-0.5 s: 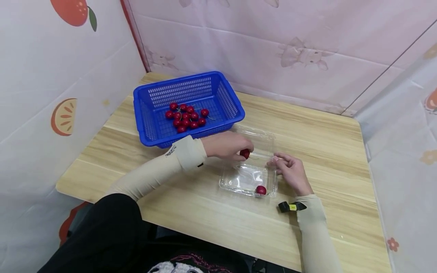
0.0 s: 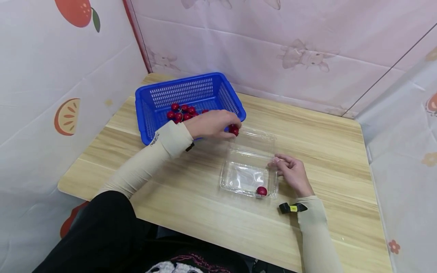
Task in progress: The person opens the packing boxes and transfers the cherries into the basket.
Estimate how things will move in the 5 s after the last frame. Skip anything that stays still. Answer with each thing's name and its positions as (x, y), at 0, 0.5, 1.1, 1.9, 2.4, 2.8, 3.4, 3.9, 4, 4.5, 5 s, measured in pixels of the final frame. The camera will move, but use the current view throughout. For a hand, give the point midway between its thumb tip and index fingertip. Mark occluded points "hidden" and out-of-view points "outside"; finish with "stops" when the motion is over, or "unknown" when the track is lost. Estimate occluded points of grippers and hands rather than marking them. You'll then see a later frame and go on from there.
red cherry: (234, 130) (223, 114) (207, 103) (197, 103) (201, 106) (201, 110) stops
left hand: (235, 134) (225, 117) (208, 106) (196, 106) (199, 110) (200, 113) (203, 107) (234, 118) (240, 127) (259, 171) (259, 191)

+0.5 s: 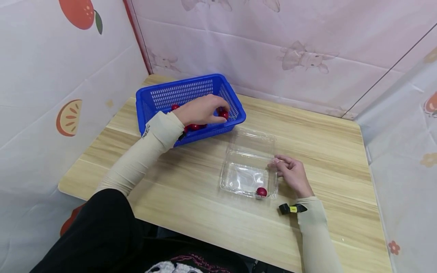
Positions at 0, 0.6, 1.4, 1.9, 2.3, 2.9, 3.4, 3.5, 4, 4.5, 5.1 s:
red cherry: (223, 114) (207, 104) (197, 104) (201, 107) (201, 111) stops
left hand: (225, 118) (208, 107) (197, 107) (199, 111) (200, 114) (203, 108) (234, 119) (240, 128) (259, 172) (259, 192) (254, 192)

